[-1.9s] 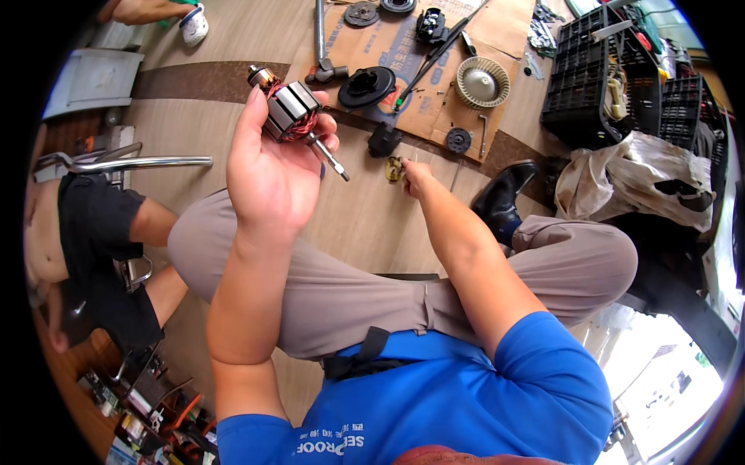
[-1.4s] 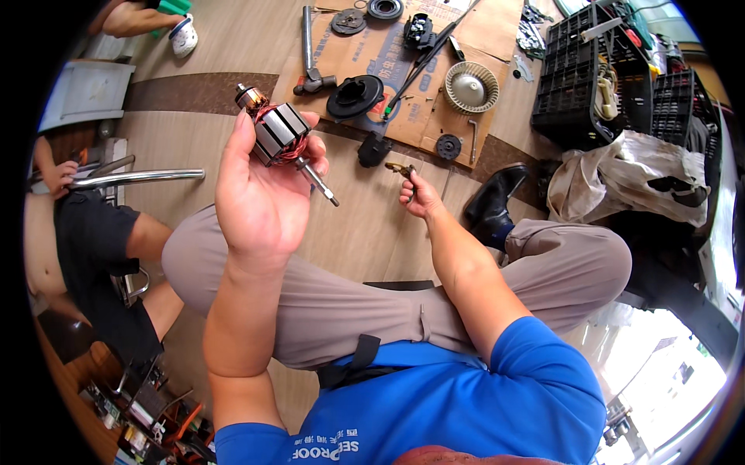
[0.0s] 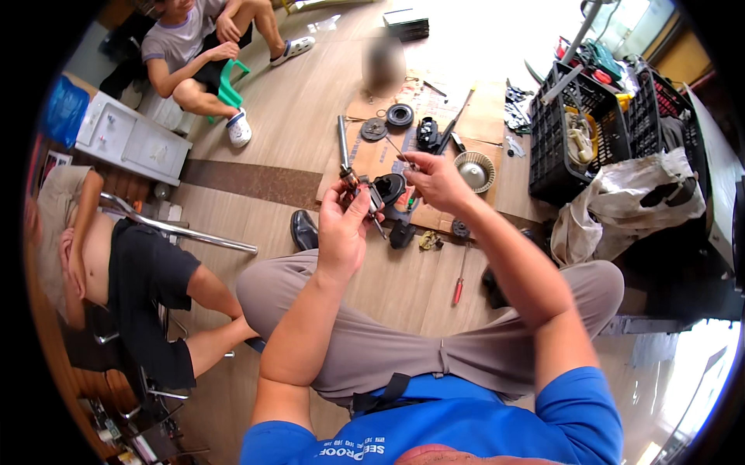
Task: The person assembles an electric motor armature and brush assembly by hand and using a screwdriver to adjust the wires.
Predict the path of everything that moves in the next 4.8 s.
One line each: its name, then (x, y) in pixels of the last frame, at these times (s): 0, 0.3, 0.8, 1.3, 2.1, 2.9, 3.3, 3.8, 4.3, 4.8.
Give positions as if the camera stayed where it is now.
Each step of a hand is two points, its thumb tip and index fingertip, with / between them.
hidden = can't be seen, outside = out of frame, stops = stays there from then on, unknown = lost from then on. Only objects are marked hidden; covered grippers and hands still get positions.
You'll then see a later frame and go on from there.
motor armature with copper windings: (364, 198) (380, 217) (390, 227) (408, 242) (395, 239) stops
thin metal blade tool: (398, 151) (426, 197) (421, 206) (429, 204) (420, 201) (416, 221) (411, 220) stops
left hand: (358, 191)/(356, 182) (385, 208)/(380, 201) (398, 217)/(393, 216) (401, 221)/(415, 228) (381, 216)/(405, 225) (404, 225)/(401, 223) stops
right hand: (408, 176)/(401, 161) (444, 218)/(434, 199) (432, 224)/(428, 220) (418, 218)/(414, 225) (425, 218)/(420, 215) (439, 231)/(420, 221) (434, 232)/(417, 225) (432, 232)/(412, 226) (426, 230)/(405, 223) (425, 231)/(407, 223)

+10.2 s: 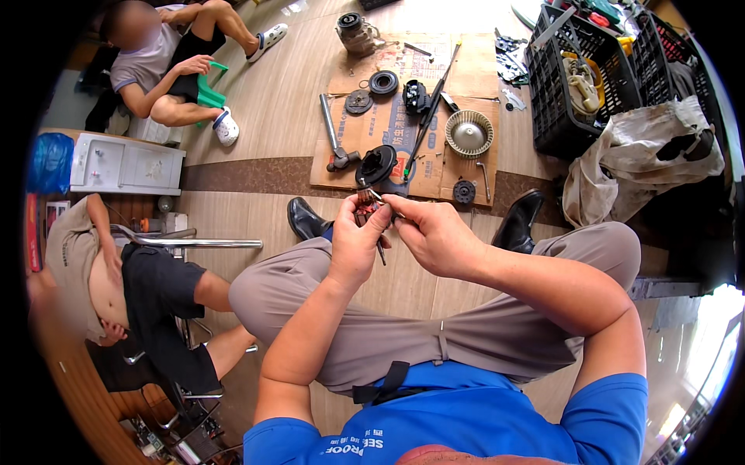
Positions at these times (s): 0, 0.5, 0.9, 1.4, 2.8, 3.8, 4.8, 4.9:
motor armature with copper windings: (371, 217) (370, 218) (369, 218) (364, 214) (312, 192) (331, 191) (334, 197) (337, 196)
thin metal blade tool: (381, 200) (379, 200) (379, 200) (376, 206) (423, 170) (411, 205) hidden hidden
left hand: (386, 205)/(378, 198) (385, 205)/(376, 198) (385, 205)/(375, 198) (385, 208)/(371, 198) (282, 175)/(310, 172) (300, 175)/(328, 170) (302, 179)/(331, 176) (303, 178)/(334, 176)
right hand: (402, 220)/(386, 204) (401, 220)/(384, 197) (401, 221)/(386, 201) (401, 226)/(386, 215) (429, 183)/(432, 184) (409, 213)/(411, 212) (406, 208)/(408, 211) (405, 204)/(408, 210)

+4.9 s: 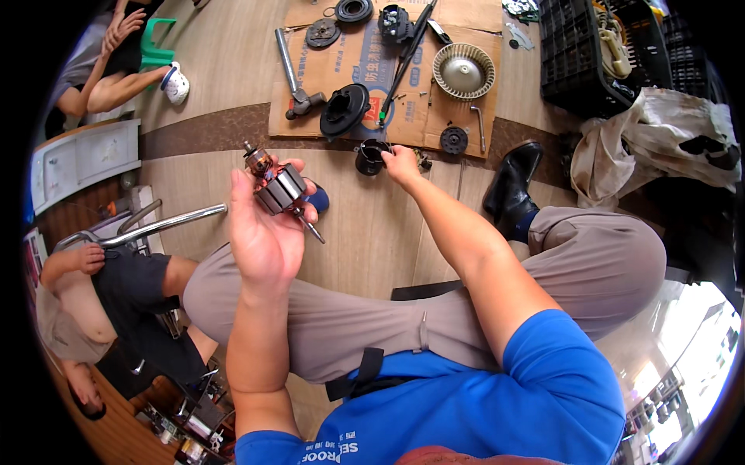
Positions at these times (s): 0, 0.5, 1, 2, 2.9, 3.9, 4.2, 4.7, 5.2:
motor armature with copper windings: (281, 188) (282, 188) (262, 197) (213, 192) (128, 240) (153, 201) (157, 196) (161, 197) (164, 202)
thin metal blade tool: hidden (436, 95) (436, 89) (456, 112) hidden hidden (399, 153) (394, 147) (395, 147)
black cylindrical motor housing: (371, 157) (325, 243) (325, 243) (325, 243) (354, 178) (380, 165) (376, 161) (370, 154) (372, 155)
left hand: (230, 174)/(273, 158) (225, 178)/(268, 165) (218, 182)/(255, 169) (165, 189)/(198, 170) (106, 253)/(112, 228) (120, 203)/(135, 180) (122, 200)/(140, 174) (126, 198)/(144, 173) (131, 203)/(148, 179)
right hand: (381, 151)/(385, 157) (417, 119)/(414, 111) (451, 141)/(434, 94) (477, 156)/(470, 138) (368, 179)/(375, 167) (389, 170)/(389, 172) (388, 160)/(383, 167) (383, 147)/(381, 158) (385, 148)/(386, 158)

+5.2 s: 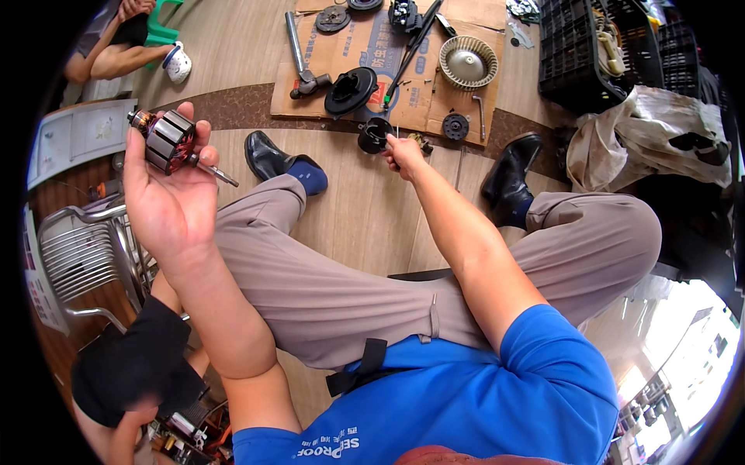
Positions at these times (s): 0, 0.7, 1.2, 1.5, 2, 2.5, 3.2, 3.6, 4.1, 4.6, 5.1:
motor armature with copper windings: (170, 141) (236, 146) (344, 173) (371, 176) (380, 180) (375, 182) (373, 175) stops
thin metal blade tool: (397, 133) (432, 5) (393, 137) (404, 160) (395, 155) (390, 158) (392, 156) (388, 160) (409, 124) (411, 138) (400, 148)
left hand: (134, 138)/(158, 114) (233, 137)/(234, 111) (365, 164)/(356, 145) (386, 160)/(383, 154) (395, 159)/(391, 157) (390, 163)/(387, 158) (392, 161)/(386, 155) (393, 165)/(382, 152) (309, 152)/(381, 139) (302, 152)/(375, 132) (377, 166)/(382, 144)
right hand: (387, 133)/(387, 143) (415, 23)/(413, 19) (421, 162)/(414, 148) (417, 177)/(409, 176) (413, 172)/(408, 184) (406, 175)/(401, 190) (407, 173)/(392, 176) (408, 178)/(402, 187) (429, 150)/(408, 140) (430, 160)/(412, 151) (418, 168)/(397, 152)

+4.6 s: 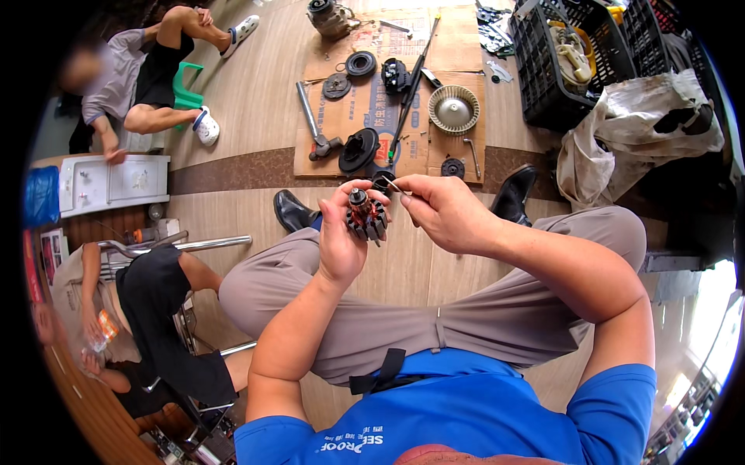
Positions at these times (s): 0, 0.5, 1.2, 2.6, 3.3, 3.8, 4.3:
thin metal blade tool: (393, 185) (385, 193) (385, 202) (378, 198) (377, 191) (373, 190) (370, 188)
left hand: (316, 202)/(369, 183) (371, 208)/(375, 192) (374, 207)/(378, 192) (387, 211)/(376, 194) (378, 202)/(378, 189) (371, 202)/(372, 177) (377, 204)/(374, 179)
right hand: (408, 199)/(397, 195) (399, 206)/(384, 196) (395, 209)/(380, 205) (393, 211)/(380, 212) (389, 209)/(370, 192) stops

